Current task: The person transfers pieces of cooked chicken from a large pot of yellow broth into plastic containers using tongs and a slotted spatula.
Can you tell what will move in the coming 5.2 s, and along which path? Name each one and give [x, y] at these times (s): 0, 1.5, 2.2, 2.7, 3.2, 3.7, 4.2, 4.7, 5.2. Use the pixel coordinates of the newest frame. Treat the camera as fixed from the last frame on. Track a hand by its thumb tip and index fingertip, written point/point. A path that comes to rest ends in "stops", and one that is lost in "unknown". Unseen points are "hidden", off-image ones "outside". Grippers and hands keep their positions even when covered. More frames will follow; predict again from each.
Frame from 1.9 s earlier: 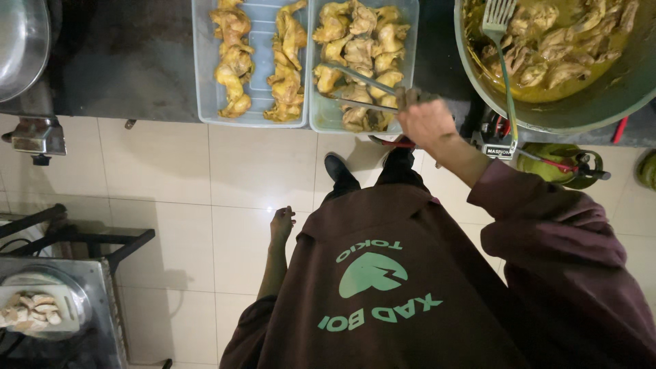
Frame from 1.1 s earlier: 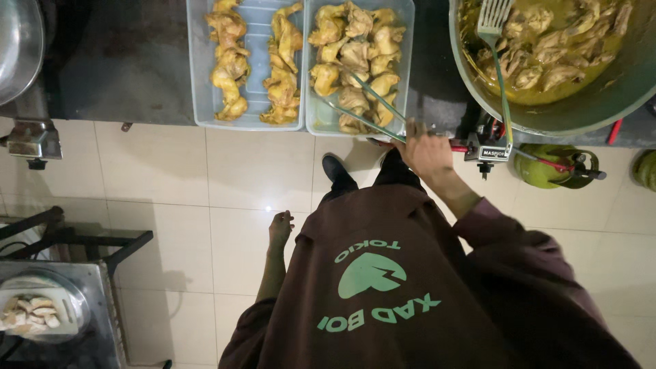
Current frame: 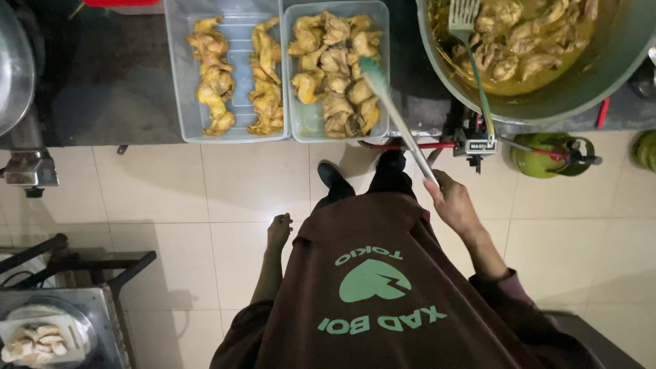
metal tongs with green grips: [402, 125] [387, 82] [388, 83] [401, 96] [380, 120] [339, 71] [310, 41] [318, 12] [324, 16]
green slotted spatula: [474, 64] [474, 64] [474, 64] [474, 64] [474, 64] [474, 63] [467, 104] [405, 130] [402, 115]
left hand: [288, 214]/[285, 217] [286, 214]/[284, 218] [285, 213]/[282, 217] [288, 209]/[287, 214] [403, 146]/[385, 142] [338, 115]/[313, 104] [321, 54]/[296, 49] [325, 25]/[306, 11] [327, 27]/[318, 13]
right hand: [425, 181]/[430, 173] [404, 107]/[421, 101] [403, 110]/[405, 124] [414, 125]/[435, 139] [390, 175]/[392, 163] [488, 122]/[487, 129] [469, 179]/[457, 178] [408, 169]/[412, 170] [404, 153]/[403, 151]

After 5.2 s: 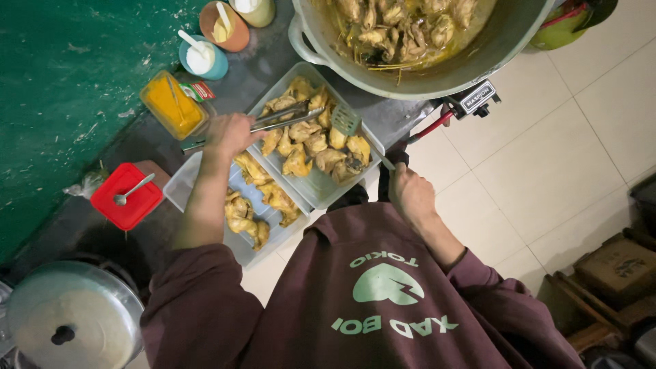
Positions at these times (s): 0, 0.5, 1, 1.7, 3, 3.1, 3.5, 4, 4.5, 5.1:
metal tongs with green grips: [258, 125] [244, 116] [229, 112] [228, 111] [230, 115] [234, 118] [253, 129] [269, 123] [267, 123] [273, 124]
green slotted spatula: [373, 148] [364, 140] [355, 122] [358, 121] [349, 126] [353, 130] [389, 158] [397, 170] [392, 172] [388, 169]
golden chicken thigh: [319, 103] [311, 100] [301, 96] [305, 99] [306, 98] stops
left hand: [266, 133]/[253, 125] [251, 120]/[241, 115] [235, 116]/[225, 106] [238, 117]/[223, 103] [241, 120]/[224, 110] [244, 125]/[229, 113] [264, 136]/[248, 136] [282, 129]/[263, 127] [279, 132]/[267, 129] [287, 131]/[275, 126]
right hand: [398, 181]/[396, 176] [400, 175]/[394, 166] [381, 154]/[381, 143] [386, 154]/[385, 143] [370, 147]/[372, 154] [376, 147]/[378, 154] [420, 189]/[422, 185] [425, 206]/[424, 198] [416, 207]/[416, 197] [413, 205]/[412, 195]

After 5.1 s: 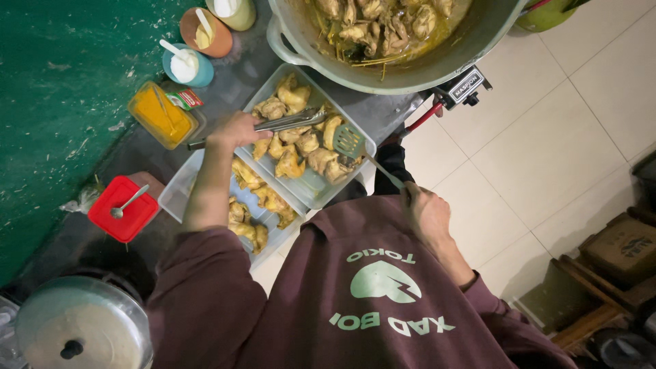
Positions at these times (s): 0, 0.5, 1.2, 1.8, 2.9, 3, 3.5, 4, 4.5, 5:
metal tongs with green grips: [260, 128] [253, 131] [240, 120] [239, 120] [260, 135] [260, 136] [256, 139] [246, 139] [248, 132] [231, 128]
green slotted spatula: [377, 165] [377, 165] [374, 166] [373, 166] [376, 167] [376, 167] [373, 167] [369, 159] stops
plump yellow chicken piece: [330, 130] [330, 130] [330, 130] [330, 130] [330, 130] [330, 130] [327, 125] [320, 117] [322, 109] [318, 109]
left hand: [274, 133]/[263, 129] [264, 137]/[253, 132] [249, 125]/[239, 121] [249, 127]/[236, 122] [277, 142]/[247, 142] [276, 143]/[248, 144] [267, 142]/[255, 140] [254, 144]/[245, 137] [256, 137]/[248, 132] [239, 135]/[225, 133]
right hand: [405, 199]/[404, 190] [403, 198]/[401, 188] [404, 197]/[398, 186] [405, 195]/[396, 184] [406, 197]/[398, 187] [404, 198]/[398, 187] [404, 197]/[396, 185] [396, 194]/[394, 181] [402, 189]/[393, 176] [392, 184]/[389, 171]

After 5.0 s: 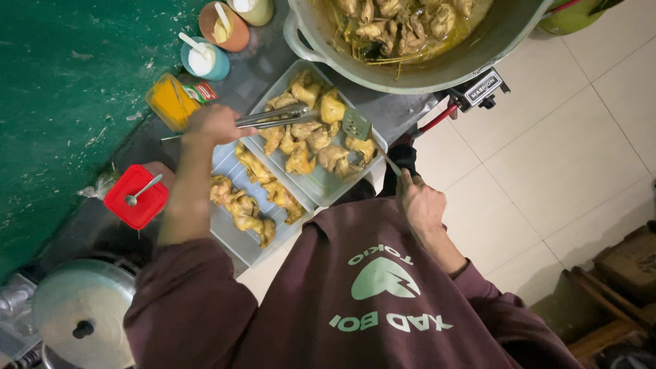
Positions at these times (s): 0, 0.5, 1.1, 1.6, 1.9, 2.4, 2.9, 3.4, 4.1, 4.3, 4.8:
metal tongs with green grips: [246, 123] [249, 120] [258, 122] [262, 122] [261, 116] [269, 118] [279, 133] [274, 132] [280, 125] [280, 130] [273, 145]
left hand: [254, 130]/[240, 127] [256, 127]/[239, 129] [269, 131]/[250, 134] [272, 129]/[249, 133] [270, 117]/[244, 138] [290, 109]/[265, 129] [284, 127]/[263, 143] [279, 129]/[264, 145] [293, 117]/[277, 137] [294, 126]/[271, 150] [276, 148]/[265, 152]

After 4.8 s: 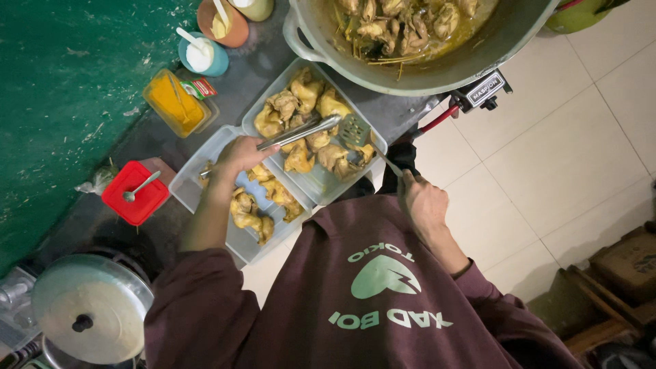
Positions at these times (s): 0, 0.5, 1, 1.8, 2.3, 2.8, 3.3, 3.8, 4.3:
metal tongs with green grips: [273, 144] [275, 146] [282, 144] [279, 145] [282, 152] [278, 144] [271, 139] [250, 134] [252, 141]
green slotted spatula: [381, 156] [383, 158] [384, 157] [384, 155] [386, 161] [382, 156] [378, 142] stops
left hand: [276, 147]/[265, 151] [276, 153]/[268, 152] [282, 153]/[273, 150] [282, 150]/[272, 155] [282, 162]/[273, 155] [280, 159]/[269, 164] [275, 144]/[262, 150] [260, 143]/[241, 146] [262, 148]/[242, 147]
right hand: [410, 186]/[401, 173] [415, 187]/[403, 175] [414, 185]/[402, 174] [414, 182]/[403, 174] [419, 192]/[419, 199] [414, 184]/[402, 173] [411, 170]/[403, 165] [405, 171]/[396, 159] [405, 168]/[392, 157]

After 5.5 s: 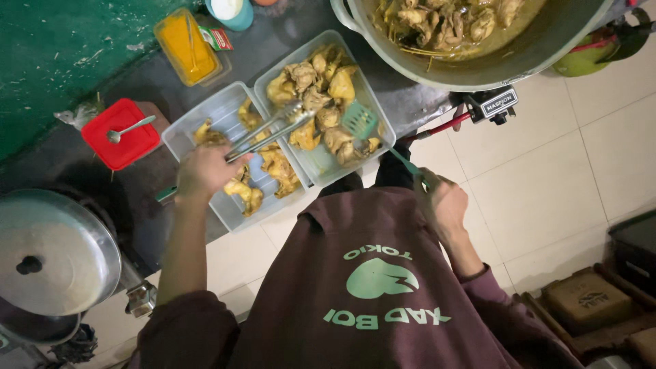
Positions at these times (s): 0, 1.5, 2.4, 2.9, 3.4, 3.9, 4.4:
metal tongs with green grips: [238, 150] [313, 122] [287, 103] [269, 94] [268, 89] [269, 87] [265, 90]
green slotted spatula: [393, 151] [431, 162] [402, 152] [394, 146] [392, 135] [392, 119] [390, 92]
slim yellow chicken piece: [373, 139] [380, 127] [362, 92] [357, 97] stops
left hand: [246, 155]/[229, 154] [323, 132]/[310, 132] [297, 118]/[284, 110] [279, 108]/[263, 96] [277, 97]/[266, 85] [276, 97]/[266, 88] [273, 97]/[262, 90]
right hand: [417, 180]/[417, 173] [455, 212]/[459, 204] [423, 189]/[427, 178] [421, 181]/[418, 167] [416, 168]/[414, 161] [420, 159]/[417, 148] [415, 136]/[414, 120]

